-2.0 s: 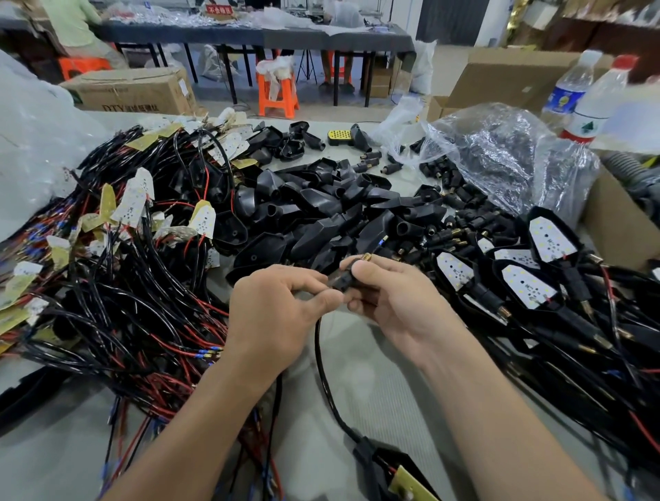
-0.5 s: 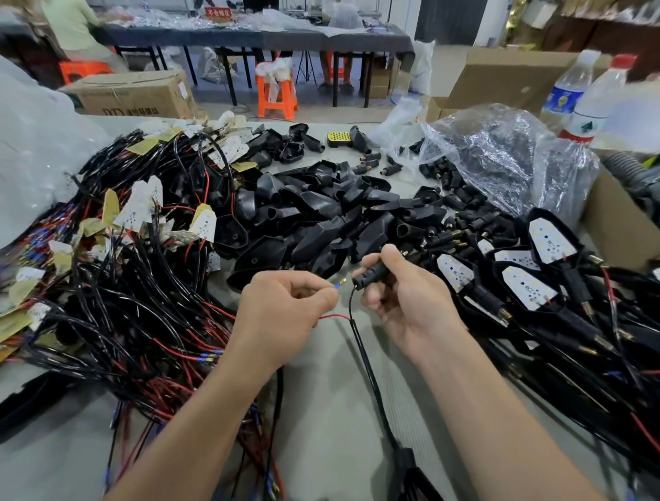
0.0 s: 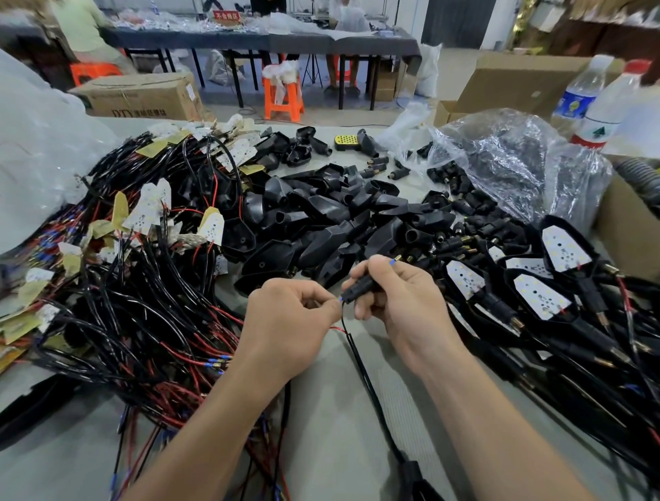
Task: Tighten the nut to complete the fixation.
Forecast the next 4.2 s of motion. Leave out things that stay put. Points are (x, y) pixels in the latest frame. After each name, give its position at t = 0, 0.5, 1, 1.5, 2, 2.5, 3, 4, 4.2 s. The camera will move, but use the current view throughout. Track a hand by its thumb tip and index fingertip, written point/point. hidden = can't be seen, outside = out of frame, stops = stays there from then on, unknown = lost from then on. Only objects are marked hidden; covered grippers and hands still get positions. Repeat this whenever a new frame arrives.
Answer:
black lamp housing with LED board and cable: (418, 488) (418, 491) (420, 498) (418, 500) (358, 417) (340, 425) (358, 485) (311, 383) (318, 362)
black rubber stem with threaded bolt: (360, 288) (378, 276) (370, 282) (369, 281) (362, 287) (357, 287) (375, 297) (362, 290) (373, 283)
left hand: (338, 301)/(342, 307) (349, 280)/(352, 287) (347, 291)/(350, 295) (349, 294)/(348, 294) (351, 297)/(346, 287) (345, 300)/(336, 282) (363, 293)/(372, 320) (352, 300)/(366, 326) (360, 304)/(374, 311)
right hand: (370, 258)/(352, 276) (395, 249)/(376, 263) (383, 252)/(365, 270) (380, 252)/(363, 269) (366, 260)/(349, 281) (365, 266)/(340, 275) (401, 244)/(373, 269) (392, 257)/(377, 259) (384, 261)/(376, 267)

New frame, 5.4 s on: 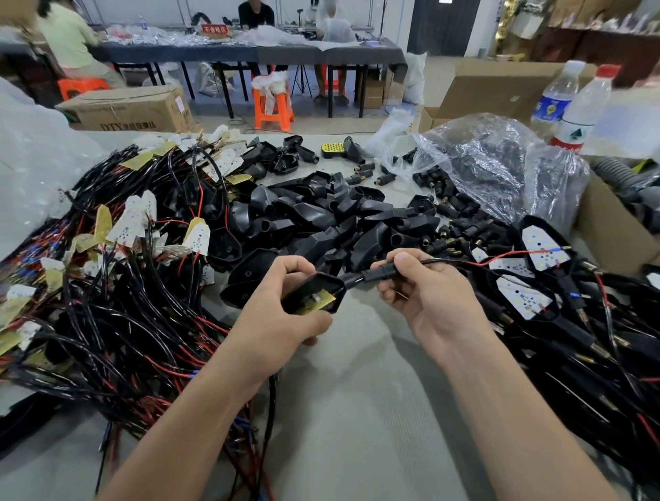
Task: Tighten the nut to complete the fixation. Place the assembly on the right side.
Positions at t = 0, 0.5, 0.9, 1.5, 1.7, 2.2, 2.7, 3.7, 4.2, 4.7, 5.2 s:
black lamp housing with LED board and cable: (312, 295) (312, 295) (314, 295) (302, 298) (301, 295) (304, 298) (321, 285) (422, 275) (485, 264) stops
black rubber stem with threaded bolt: (381, 273) (378, 276) (378, 281) (367, 289) (365, 288) (358, 288) (375, 276) (474, 290) (525, 297) stops
left hand: (330, 318)/(318, 276) (317, 286)/(314, 281) (318, 289)/(318, 282) (308, 279)/(302, 282) (307, 276)/(300, 281) (314, 282)/(310, 283) (303, 282)/(324, 268) (351, 299)/(352, 291) (326, 315)/(343, 312) (209, 293)/(211, 258) (199, 284)/(171, 268)
right hand: (391, 258)/(387, 259) (384, 284)/(389, 254) (381, 303)/(382, 265) (373, 310)/(368, 271) (369, 311)/(366, 272) (361, 311)/(358, 276) (374, 301)/(374, 265) (476, 320)/(464, 284) (351, 335)/(340, 320) (326, 323)/(313, 304) (327, 326)/(312, 307)

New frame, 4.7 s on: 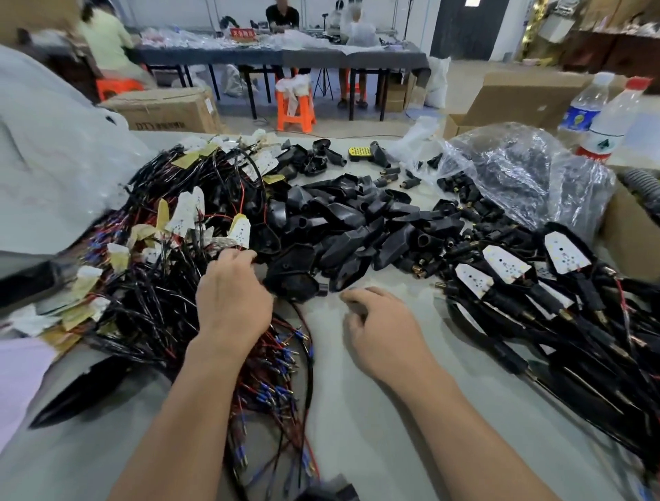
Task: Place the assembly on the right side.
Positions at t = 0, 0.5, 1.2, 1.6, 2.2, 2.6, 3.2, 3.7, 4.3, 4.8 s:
black cable with white LED board: hidden hidden hidden hidden (233, 236) (250, 258) (333, 289) (385, 269) (448, 254) (449, 258)
black plastic lamp housing: (293, 286) (293, 286) (293, 286) (293, 286) (293, 286) (293, 286) hidden hidden (303, 284) (324, 272)
black cable with yellow-backed LED board: hidden hidden hidden hidden hidden hidden (258, 265) (304, 224) stops
left hand: (250, 281)/(253, 250) (240, 273)/(217, 257) (238, 272)/(222, 239) (242, 276)/(237, 267) (236, 247)/(240, 252) (247, 241)/(259, 240) (341, 289)/(349, 276) (265, 277)/(256, 239) (298, 268)/(306, 264) (315, 276)/(312, 249)
right hand: (355, 313)/(343, 296) (355, 316)/(341, 299) (356, 320)/(341, 305) (355, 322)/(340, 306) (355, 322)/(340, 308) (354, 322)/(340, 307) (318, 305)/(304, 302) (379, 268)/(370, 274) (444, 247)/(455, 244) (431, 258)/(443, 253)

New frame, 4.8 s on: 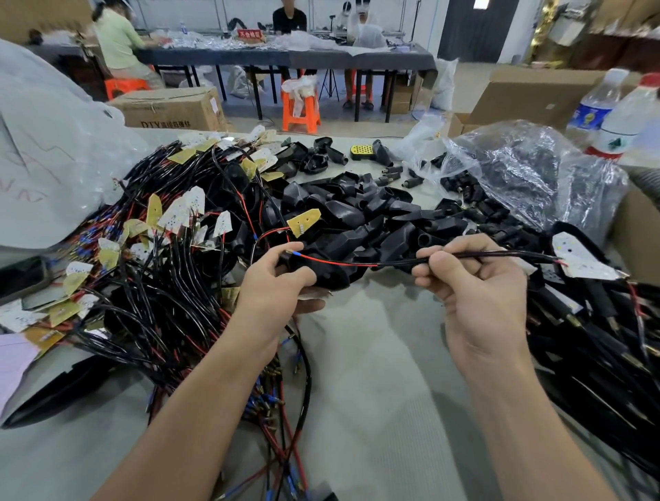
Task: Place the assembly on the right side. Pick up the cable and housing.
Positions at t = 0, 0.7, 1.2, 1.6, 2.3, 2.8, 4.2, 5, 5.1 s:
black cable with white LED board: (449, 257) (451, 263) (454, 261) (455, 259) (350, 287) (259, 259) (320, 357) (313, 397) (311, 400)
black plastic lamp housing: (318, 271) (324, 267) (332, 271) (336, 273) (345, 296) (373, 288) (421, 451) (424, 467) (424, 467)
left hand: (308, 275)/(306, 247) (310, 279)/(309, 262) (317, 276)/(319, 269) (320, 271)/(327, 267) (296, 253)/(328, 262) (198, 246)/(215, 235) (335, 266)/(339, 261) (348, 301)/(359, 301) (348, 300)/(360, 297)
right hand: (430, 258)/(443, 253) (438, 263)/(449, 255) (442, 258)/(462, 252) (442, 258)/(461, 254) (352, 301)/(341, 278) (370, 296)/(390, 280) (376, 286)/(374, 300) (401, 280)/(396, 260) (397, 282)/(392, 264)

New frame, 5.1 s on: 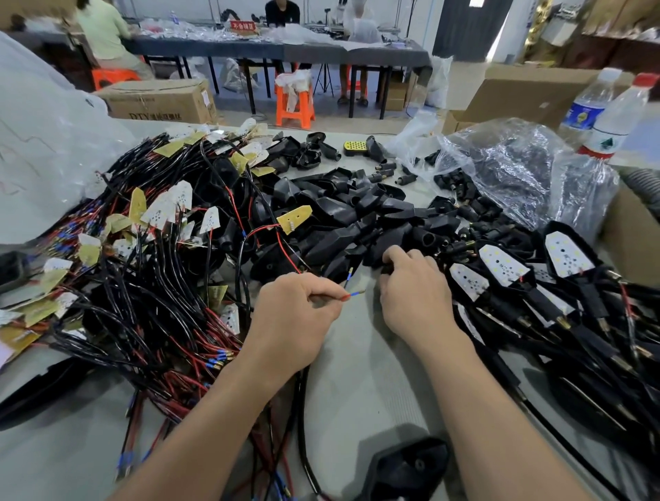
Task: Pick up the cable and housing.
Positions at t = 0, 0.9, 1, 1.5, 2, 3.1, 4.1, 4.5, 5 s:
black cable with white LED board: (301, 403) (302, 407) (302, 409) (300, 403) (319, 381) (324, 380) (330, 375) (359, 372) (357, 372)
black rubber stem with threaded bolt: hidden (389, 267) (388, 270) (379, 274) (370, 268) (363, 278) (358, 296) (375, 275) (373, 275)
left hand: (340, 299)/(352, 297) (350, 292)/(359, 293) (350, 293)/(357, 297) (342, 285)/(350, 285) (357, 307)/(348, 254) (347, 301)/(351, 300) (338, 274)/(356, 274) (337, 268)/(335, 269) (344, 301)/(339, 313)
right hand: (390, 281)/(385, 263) (412, 252)/(385, 266) (408, 253)/(382, 268) (400, 256)/(374, 270) (386, 253)/(367, 260) (376, 261)/(365, 259) (372, 270)/(343, 280) (388, 259)/(367, 264) (387, 257)/(371, 260)

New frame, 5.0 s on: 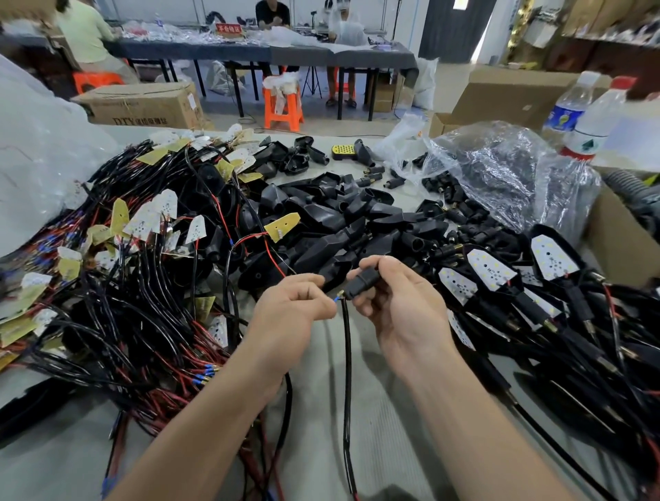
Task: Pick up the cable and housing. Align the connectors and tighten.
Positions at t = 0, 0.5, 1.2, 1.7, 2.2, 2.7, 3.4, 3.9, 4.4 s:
black cable with white LED board: (348, 382) (350, 389) (341, 390) (351, 401) (355, 381) (361, 390) (363, 394) (358, 397) (370, 387)
black plastic lamp housing: (416, 485) (416, 485) (416, 485) (416, 485) (416, 485) (416, 485) hidden hidden outside
black rubber stem with threaded bolt: (362, 282) (360, 285) (357, 288) (356, 294) (373, 279) (364, 286) (364, 284) (354, 293) (355, 283)
left hand: (333, 309)/(329, 322) (336, 309)/(338, 319) (325, 302)/(331, 320) (331, 307)/(334, 317) (332, 287)/(338, 279) (334, 296)/(340, 302) (353, 303)/(356, 303) (344, 306)/(340, 300) (345, 295)/(320, 289)
right hand: (376, 263)/(359, 268) (375, 256)/(357, 269) (368, 269)/(352, 271) (365, 268)/(348, 279) (383, 257)/(368, 265) (375, 265)/(361, 272) (377, 256)/(362, 263) (371, 270)/(363, 272) (368, 263)/(368, 275)

